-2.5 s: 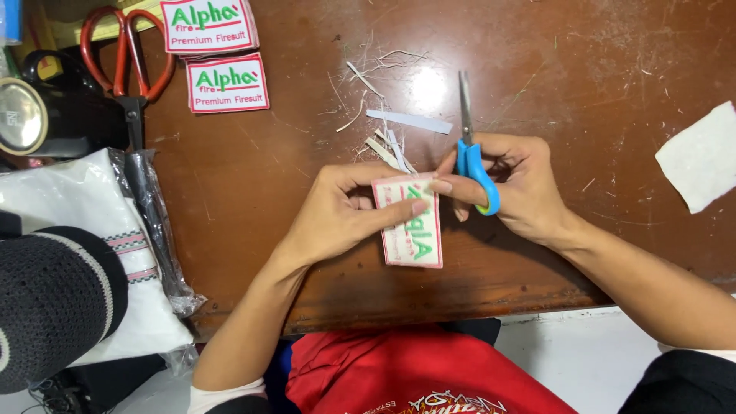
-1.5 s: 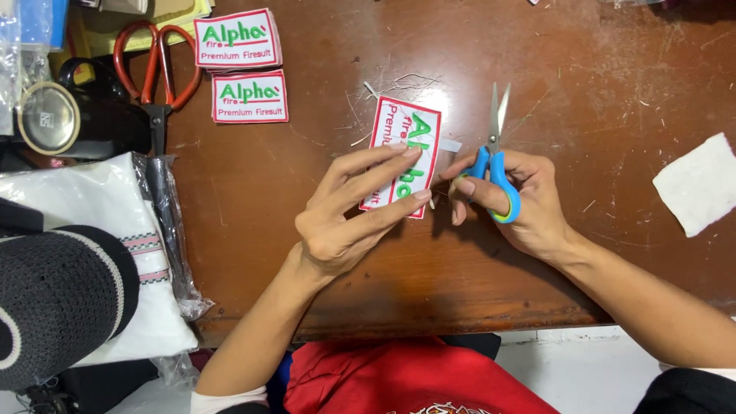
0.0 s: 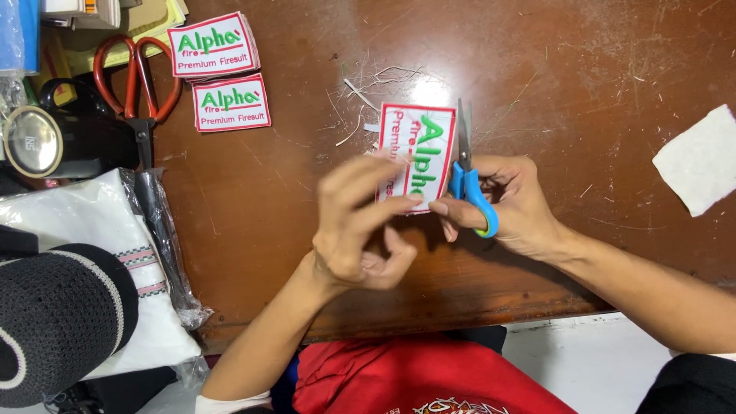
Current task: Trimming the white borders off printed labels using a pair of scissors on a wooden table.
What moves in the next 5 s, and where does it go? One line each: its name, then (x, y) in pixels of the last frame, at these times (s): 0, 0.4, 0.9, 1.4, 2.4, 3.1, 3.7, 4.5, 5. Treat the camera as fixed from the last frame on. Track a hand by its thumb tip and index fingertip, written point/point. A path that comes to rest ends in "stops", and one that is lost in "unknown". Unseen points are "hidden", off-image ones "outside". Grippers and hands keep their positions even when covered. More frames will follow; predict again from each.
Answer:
red-bordered Alpha label: (414, 159) (401, 169) (337, 154) (342, 155) (339, 154) (338, 155) (337, 155) (337, 157) (342, 160)
small blue-handled scissors: (467, 176) (451, 184) (431, 206) stops
left hand: (386, 225)/(410, 199) (425, 206)/(416, 190) (389, 180)/(373, 167) (386, 183)/(364, 161) (385, 185)/(364, 162) (385, 186)/(365, 163) (386, 182)/(366, 164) (384, 182)/(366, 163) (387, 188)/(371, 168)
right hand: (432, 207)/(444, 212) (427, 215)/(429, 205) (410, 249)/(413, 223) (410, 252)/(413, 227) (408, 250)/(414, 230) (410, 249)/(421, 232) (413, 248)/(424, 231) (411, 243)/(426, 237) (411, 250)/(424, 233)

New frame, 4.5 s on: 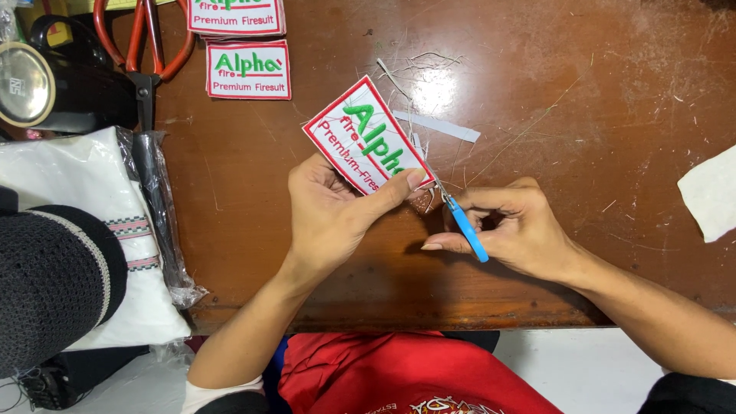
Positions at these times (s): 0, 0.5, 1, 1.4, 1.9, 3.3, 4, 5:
red-bordered Alpha label: (367, 144) (372, 148) (373, 147) (378, 146) (374, 150) (382, 156) (380, 155) (361, 138)
left hand: (416, 177)/(396, 154) (419, 183)/(402, 160) (420, 181)/(405, 159) (415, 176)/(400, 156) (418, 177)/(410, 163) (420, 180)/(415, 166) (419, 178)/(412, 164) (414, 175)/(405, 164)

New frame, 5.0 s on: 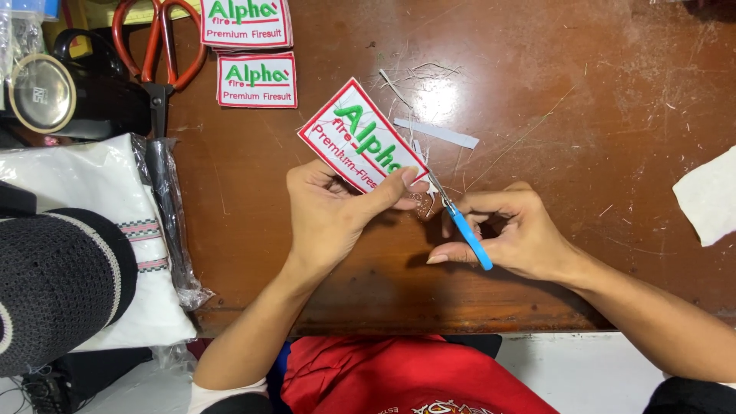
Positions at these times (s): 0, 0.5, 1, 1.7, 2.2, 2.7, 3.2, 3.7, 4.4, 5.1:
red-bordered Alpha label: (363, 144) (363, 141) (366, 142) (364, 141) (368, 142) (387, 162) (392, 169) stops
small blue-handled scissors: (454, 214) (457, 214) (455, 214) (458, 210) (462, 200) (459, 205) (458, 212) stops

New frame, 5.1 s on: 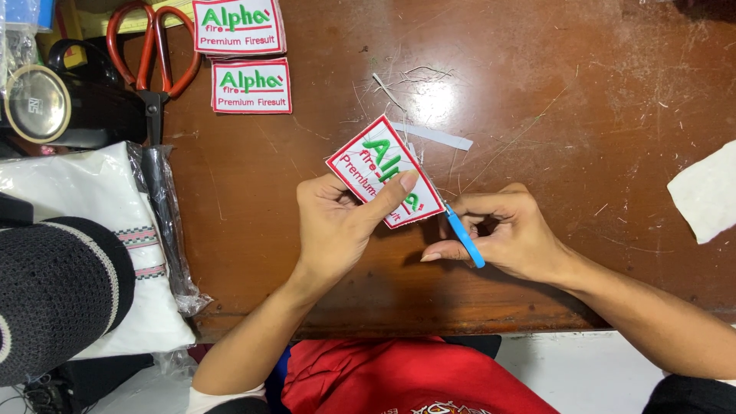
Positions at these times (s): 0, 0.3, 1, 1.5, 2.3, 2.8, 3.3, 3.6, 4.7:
red-bordered Alpha label: (385, 173) (386, 172) (387, 173) (400, 168) (438, 159) (460, 142) (451, 155) (438, 171) (433, 121)
small blue-handled scissors: (449, 213) (451, 211) (454, 205) (488, 172) (497, 163) (526, 150) (517, 156) (500, 165) (507, 153)
left hand: (413, 180)/(404, 170) (413, 180)/(404, 170) (421, 183)/(409, 168) (417, 166)/(415, 168) (418, 172)/(396, 135) (348, 120)/(367, 100) (351, 120)/(356, 98) (398, 152)/(394, 141) (392, 143)/(387, 139)
right hand: (429, 254)/(444, 241) (426, 248)/(442, 240) (425, 248)/(438, 235) (454, 197)/(455, 178) (456, 182)/(461, 177) (475, 166)/(482, 165) (466, 175)/(472, 168) (463, 189)/(467, 178) (462, 172)/(467, 166)

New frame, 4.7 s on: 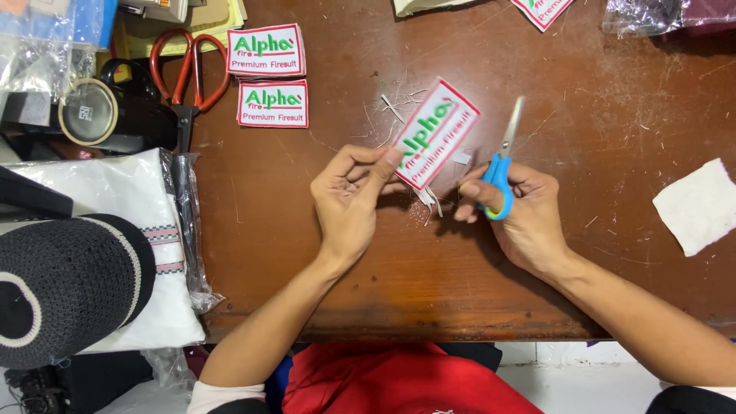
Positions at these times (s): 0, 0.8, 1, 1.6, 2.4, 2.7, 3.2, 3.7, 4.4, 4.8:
red-bordered Alpha label: (434, 135) (470, 156) (463, 166) (451, 174) (442, 183) (440, 186) (433, 195) (433, 197) (436, 194) (425, 178)
small blue-handled scissors: (500, 164) (511, 163) (501, 171) (490, 179) (482, 186) (479, 191) (471, 197) (470, 197) (474, 195) (483, 180)
left hand: (397, 153)/(393, 150) (400, 150)/(412, 134) (431, 180)/(428, 173) (398, 148)/(397, 148) (406, 154)/(402, 152) (432, 182)/(420, 157) (417, 164)/(410, 154) (382, 133)/(387, 136) (423, 188)/(416, 144) (402, 154)/(397, 144)
right hand: (460, 181)/(464, 176) (451, 186)/(469, 167) (446, 193)/(464, 171) (438, 201)/(455, 180) (440, 208)/(452, 190) (443, 211)/(455, 193) (437, 222)/(448, 207) (432, 225)/(444, 209) (439, 222)/(451, 206) (442, 204)/(455, 188)

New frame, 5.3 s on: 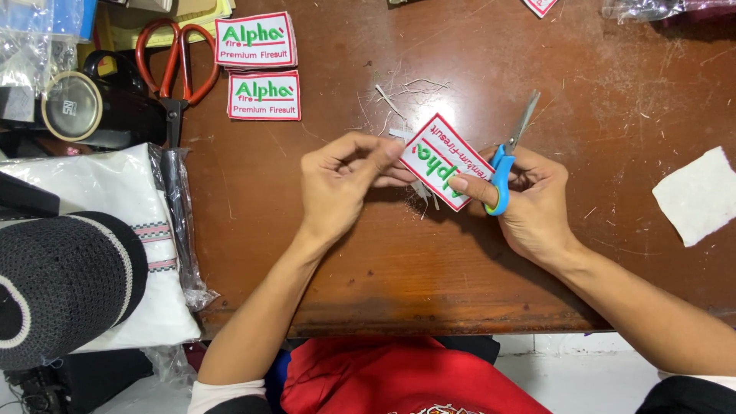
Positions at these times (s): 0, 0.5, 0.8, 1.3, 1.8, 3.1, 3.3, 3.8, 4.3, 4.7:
red-bordered Alpha label: (446, 162) (439, 174) (435, 176) (436, 182) (433, 186) (437, 129) (470, 153) (447, 173) (441, 181) (436, 189)
small blue-handled scissors: (506, 156) (495, 166) (494, 165) (490, 171) (487, 173) (515, 144) (512, 150) (487, 170) (480, 178) (473, 185)
left hand: (395, 146)/(394, 143) (407, 158)/(409, 157) (376, 130)/(400, 124) (412, 174)/(405, 149) (410, 173)/(402, 157) (399, 147)/(388, 140) (431, 174)/(425, 170) (433, 183)/(424, 160) (425, 166)/(420, 158) (423, 174)/(414, 152)
right hand: (449, 181)/(470, 166) (440, 190)/(460, 172) (440, 192)/(460, 174) (444, 198)/(460, 183) (443, 202)/(457, 185) (459, 170)/(472, 156) (457, 173)/(477, 159) (439, 191)/(454, 172) (442, 200)/(454, 185) (432, 204)/(445, 191)

